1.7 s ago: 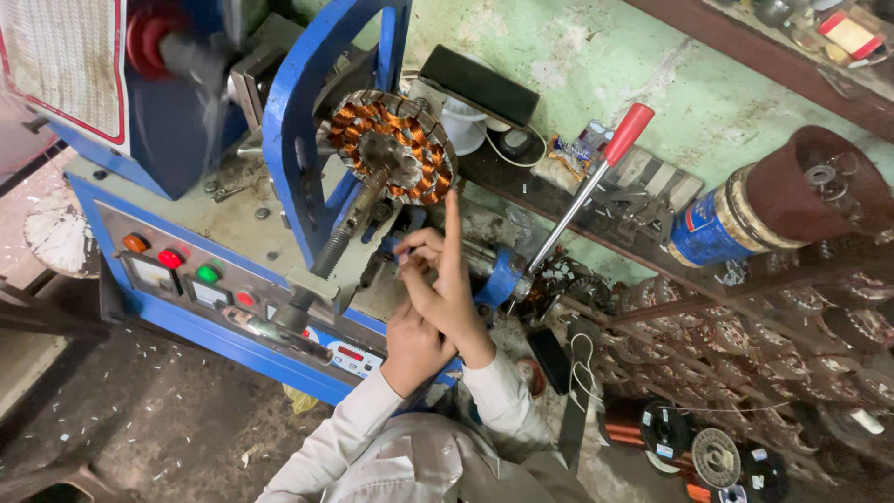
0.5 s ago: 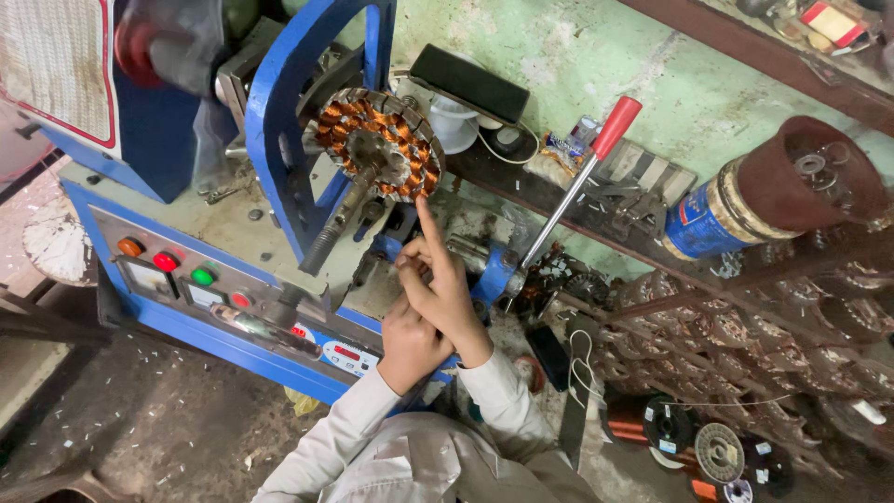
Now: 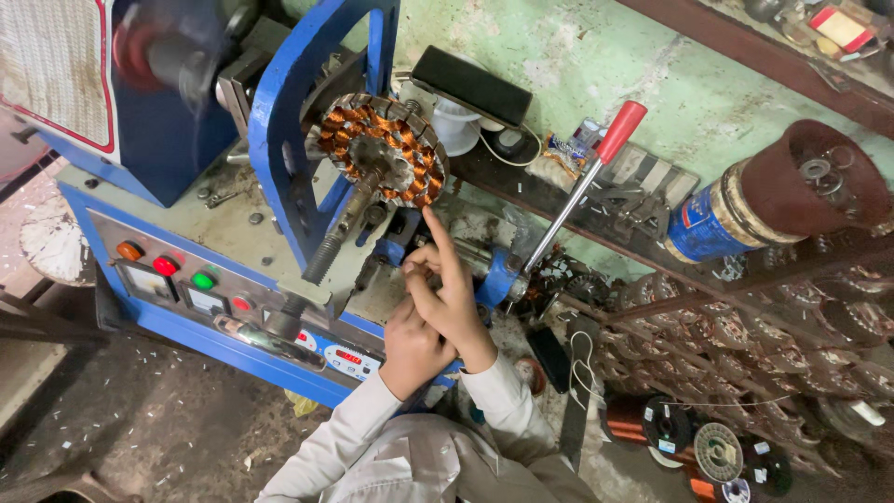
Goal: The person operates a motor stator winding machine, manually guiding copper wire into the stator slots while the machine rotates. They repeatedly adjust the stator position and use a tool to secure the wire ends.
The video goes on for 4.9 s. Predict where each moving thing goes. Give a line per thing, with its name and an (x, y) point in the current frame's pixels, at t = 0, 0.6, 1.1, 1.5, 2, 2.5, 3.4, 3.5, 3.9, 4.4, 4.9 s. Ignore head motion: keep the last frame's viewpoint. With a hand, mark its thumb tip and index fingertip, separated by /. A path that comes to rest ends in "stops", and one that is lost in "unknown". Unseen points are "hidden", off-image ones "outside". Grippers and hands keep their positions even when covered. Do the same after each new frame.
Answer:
left hand: (456, 322)/(448, 301) (456, 320)/(448, 301) (453, 319)/(446, 301) (454, 319)/(446, 303) (453, 320)/(445, 304) (454, 323)/(447, 305) (444, 328)/(441, 313) (403, 341)/(410, 327) (298, 196)/(300, 163) (260, 386)/(258, 360) (409, 194)/(324, 163)
right hand: (412, 268)/(431, 207) (409, 270)/(429, 207) (411, 267)/(434, 206) (411, 267)/(431, 208) (411, 267)/(431, 208) (412, 269)/(432, 211) (412, 270)/(422, 215) (412, 269)/(418, 217) (401, 273)/(392, 233) (462, 257)/(455, 238) (648, 64)/(614, 83)

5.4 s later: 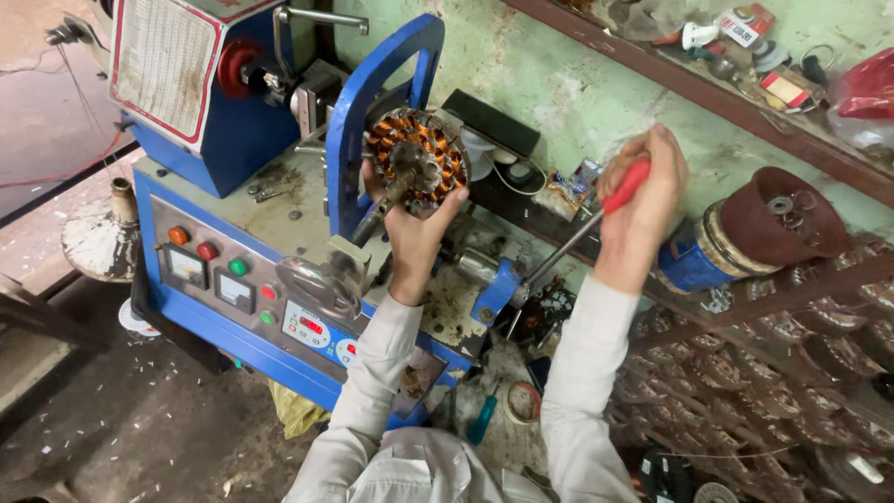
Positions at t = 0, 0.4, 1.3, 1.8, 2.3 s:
metal lever with red grip: (587, 228) (538, 331) (545, 304) (573, 234) (578, 204)
left hand: (466, 188)/(383, 151) (473, 196)/(379, 156) (466, 217)/(383, 146) stops
right hand: (652, 144)/(626, 165) (599, 364)/(566, 363) (626, 293)/(597, 313) (650, 136)/(634, 162) (519, 126)/(521, 117)

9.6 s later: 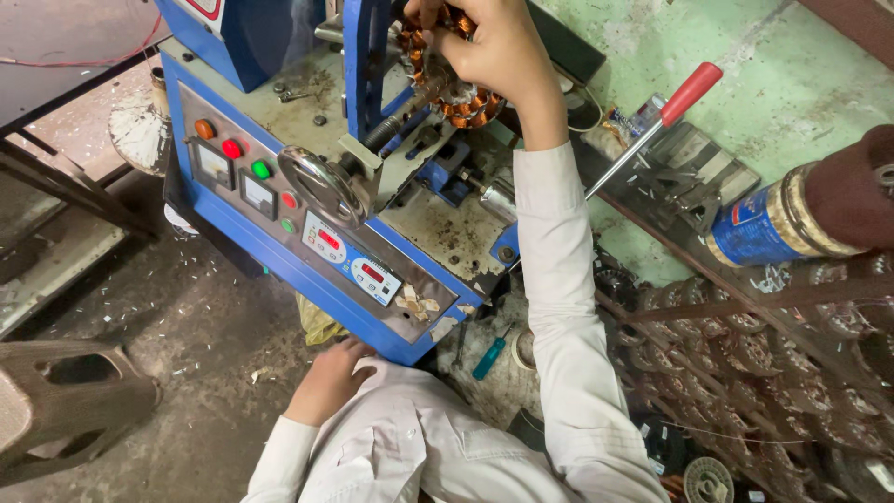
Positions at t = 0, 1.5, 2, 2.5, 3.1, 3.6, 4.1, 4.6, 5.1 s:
copper-wound motor stator: (454, 67) (455, 72) (457, 76) (450, 67) (439, 52) (446, 60) stops
left hand: (375, 371)/(376, 352) (400, 498)/(395, 458) (448, 452)/(442, 415) (487, 235)/(478, 233) (472, 227)/(467, 223) stops
right hand: (431, 24)/(421, 13) (436, 29)/(450, 33) (442, 34)/(452, 34) unknown

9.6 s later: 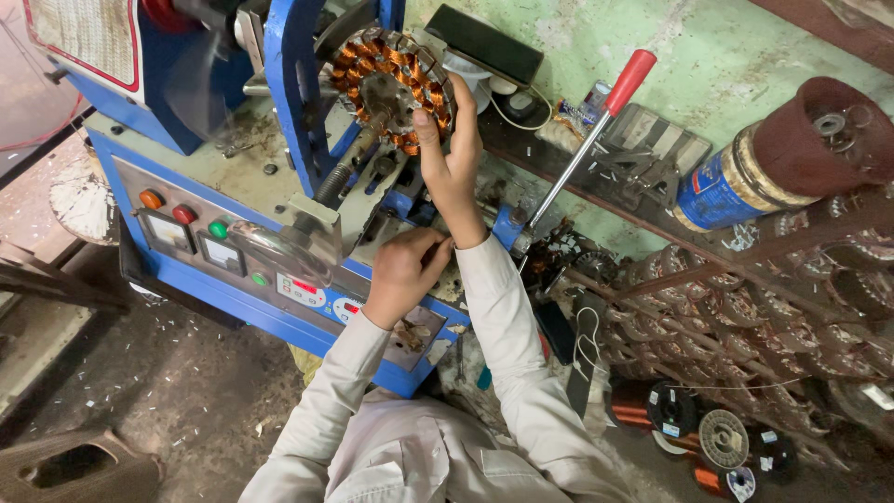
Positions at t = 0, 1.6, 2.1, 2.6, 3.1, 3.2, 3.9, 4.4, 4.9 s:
copper-wound motor stator: (391, 89) (392, 82) (384, 96) (371, 96) (387, 103) (391, 99) (392, 92) (390, 99) (386, 97)
metal lever with red grip: (591, 138) (591, 138) (591, 138) (571, 192) (520, 302) (520, 299) (507, 260) (516, 221) (533, 177)
left hand: (451, 246)/(444, 243) outside (346, 292)/(358, 294) (318, 118)/(336, 81) (325, 112)/(349, 82) (320, 109)/(340, 83) (343, 111)/(355, 99) (345, 121)/(351, 107) (340, 120)/(361, 117)
right hand: (420, 114)/(446, 72) (422, 112)/(451, 71) (460, 129)/(487, 74) (682, 43)/(628, 95) (484, 420)/(499, 404) (497, 405)/(505, 390) (544, 314)/(537, 322) (600, 201)/(580, 241) (629, 59)/(609, 130)

